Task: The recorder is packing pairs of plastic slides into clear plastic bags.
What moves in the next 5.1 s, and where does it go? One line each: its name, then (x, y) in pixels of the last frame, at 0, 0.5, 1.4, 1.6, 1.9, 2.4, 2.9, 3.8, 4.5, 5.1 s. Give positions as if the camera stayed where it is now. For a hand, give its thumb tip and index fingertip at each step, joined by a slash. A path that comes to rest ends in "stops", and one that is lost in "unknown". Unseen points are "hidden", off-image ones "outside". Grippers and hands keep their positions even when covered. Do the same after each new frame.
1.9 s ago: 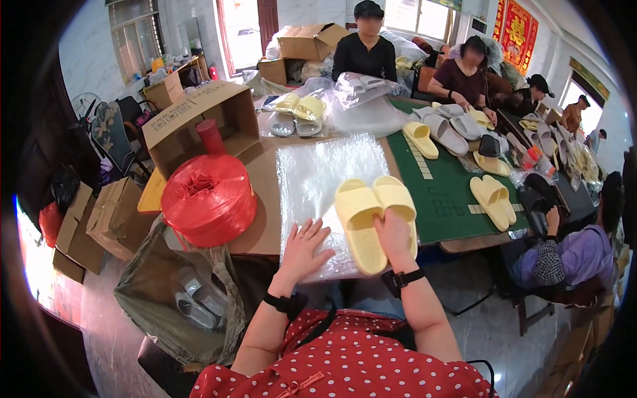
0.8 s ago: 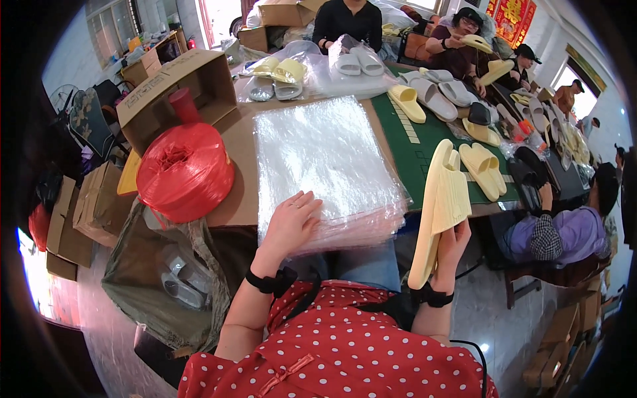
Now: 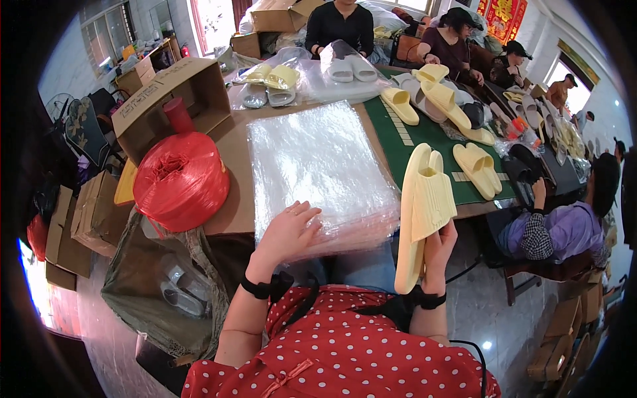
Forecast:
pair of yellow slides: (424, 211) (412, 215) (360, 240) (356, 246) (354, 248) (353, 216) (330, 172) (310, 163) (314, 168) (314, 168)
clear plastic bag: (318, 177) (324, 170) (336, 162) (339, 162) (350, 158) (364, 164) (333, 165) (311, 167) (321, 177) (326, 172)
left hand: (317, 227)/(317, 210) (309, 204)/(308, 203) (299, 194)/(303, 193) (301, 197)/(306, 194) (305, 197)/(310, 189) (328, 220)/(338, 207) (336, 227)/(346, 215) (307, 241)/(319, 218) (249, 204)/(256, 204) (275, 219)/(272, 222)
right hand: (429, 216)/(430, 205) (415, 225)/(417, 214) (362, 248)/(371, 244) (357, 252)/(366, 248) (352, 253)/(361, 249) (349, 221)/(358, 219) (331, 179)/(335, 176) (306, 169)/(316, 166) (400, 186)/(395, 190) (387, 202)/(386, 203)

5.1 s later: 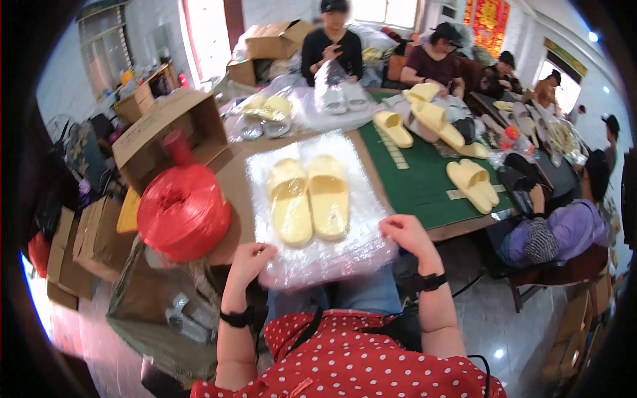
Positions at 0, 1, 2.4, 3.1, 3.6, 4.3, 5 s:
clear plastic bag: (318, 207) (320, 211) (318, 205) (315, 200) (304, 196) (315, 188) (317, 191)
left hand: (273, 252)/(271, 254) (271, 259)/(274, 260) (283, 237)/(267, 218) (300, 229)/(295, 208) (289, 244)/(284, 217) (281, 262)/(277, 225) (287, 261)/(284, 228)
right hand: (381, 227)/(381, 229) (374, 228)/(370, 226) (336, 237)/(337, 228) (341, 239)/(344, 220) (340, 233)/(365, 203) (362, 239)/(365, 219) (360, 232)/(362, 220)

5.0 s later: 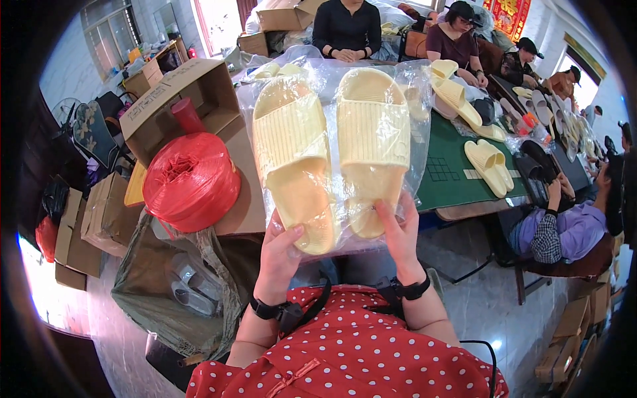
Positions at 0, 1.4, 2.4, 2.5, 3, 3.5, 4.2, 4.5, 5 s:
pair of yellow slides: (331, 157) (127, 285) (199, 272) (197, 268) (187, 265) (189, 262) (180, 263) (180, 263) hidden
clear plastic bag: (336, 157) (130, 287) (195, 274) (194, 268) (185, 265) (188, 263) (181, 265) (181, 265) hidden
left hand: (301, 229)/(298, 195) (157, 289)/(145, 298) (227, 280)/(227, 281) (225, 281)/(217, 280) (201, 240)/(207, 233) (203, 253)/(205, 244) (205, 284)/(208, 275) (182, 274)/(187, 267) (234, 271)/(229, 264)
right hand: (379, 204)/(381, 191) (359, 199)/(369, 183) (357, 203)/(365, 187) (360, 203)/(368, 188) (358, 205)/(367, 189) (359, 203)/(367, 187) (358, 204)/(366, 188) (358, 203)/(367, 187) (352, 203)/(361, 187)

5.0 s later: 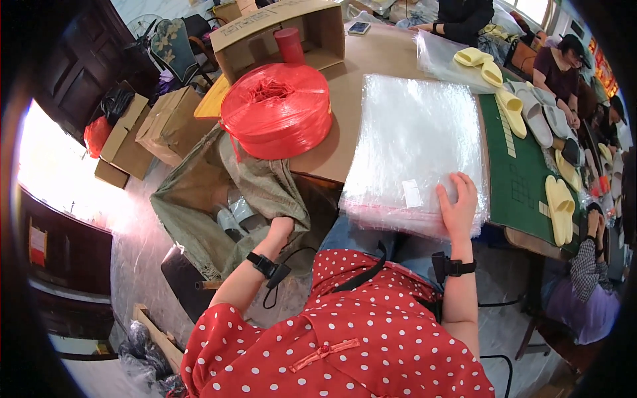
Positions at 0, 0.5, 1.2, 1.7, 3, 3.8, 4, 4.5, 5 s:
pair of yellow slides: (511, 111) (511, 111) (511, 111) (511, 111) (520, 141) (507, 168) (504, 167) (520, 177) (509, 180)
left hand: (294, 209)/(290, 201) (327, 221)/(328, 205) (412, 191)/(414, 168) stops
right hand: (440, 188)/(454, 177) (443, 191)/(457, 181) (483, 193)/(490, 187) (510, 151)/(517, 151) (512, 188)/(514, 195) (521, 215)/(526, 197) (513, 169)/(516, 155) (525, 176)/(534, 180) (506, 169)/(517, 175)

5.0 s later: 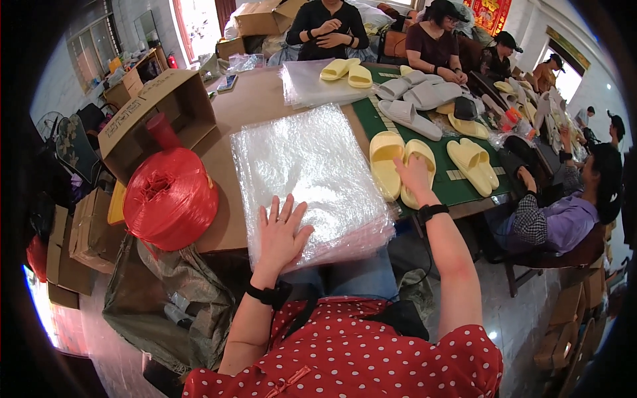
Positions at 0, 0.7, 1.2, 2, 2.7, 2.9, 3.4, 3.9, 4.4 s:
pair of yellow slides: (402, 167) (430, 158) (345, 196) (419, 207) (339, 259) (357, 244) (333, 209) (303, 168) (298, 175)
left hand: (311, 228)/(303, 205) (305, 252)/(301, 215) (316, 252)/(308, 217) (315, 231)/(313, 211) (303, 201)/(307, 200) (305, 204)/(312, 198) (347, 247)/(361, 226) (318, 250)/(331, 229) (249, 223)/(250, 231)
right hand: (395, 159)/(410, 158) (431, 158)/(435, 163) (345, 196)/(352, 195) (425, 215)/(424, 212) (361, 266)/(361, 254) (365, 252)/(373, 247) (340, 221)/(340, 215) (299, 163)/(308, 150) (378, 245)/(377, 253)

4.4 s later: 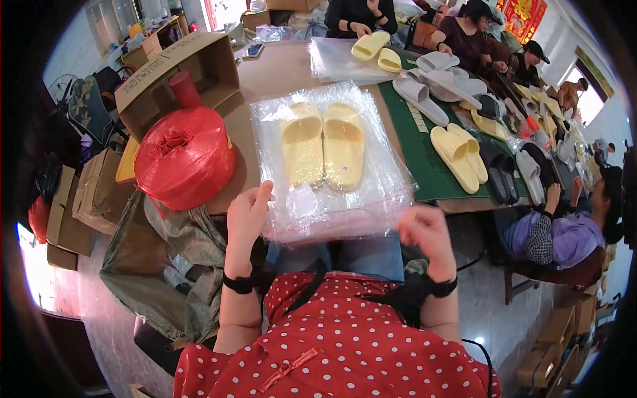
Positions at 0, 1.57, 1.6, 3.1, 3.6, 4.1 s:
left hand: (267, 187)/(266, 196) (267, 199)/(271, 190) (269, 203)/(273, 194) (319, 195)/(315, 169) (314, 192)/(291, 163) (310, 184)/(289, 163)
right hand: (397, 224)/(393, 232) (398, 183)/(398, 180) (396, 186)/(397, 183) (315, 205)/(323, 171) (368, 176)/(374, 168) (358, 176)/(370, 174)

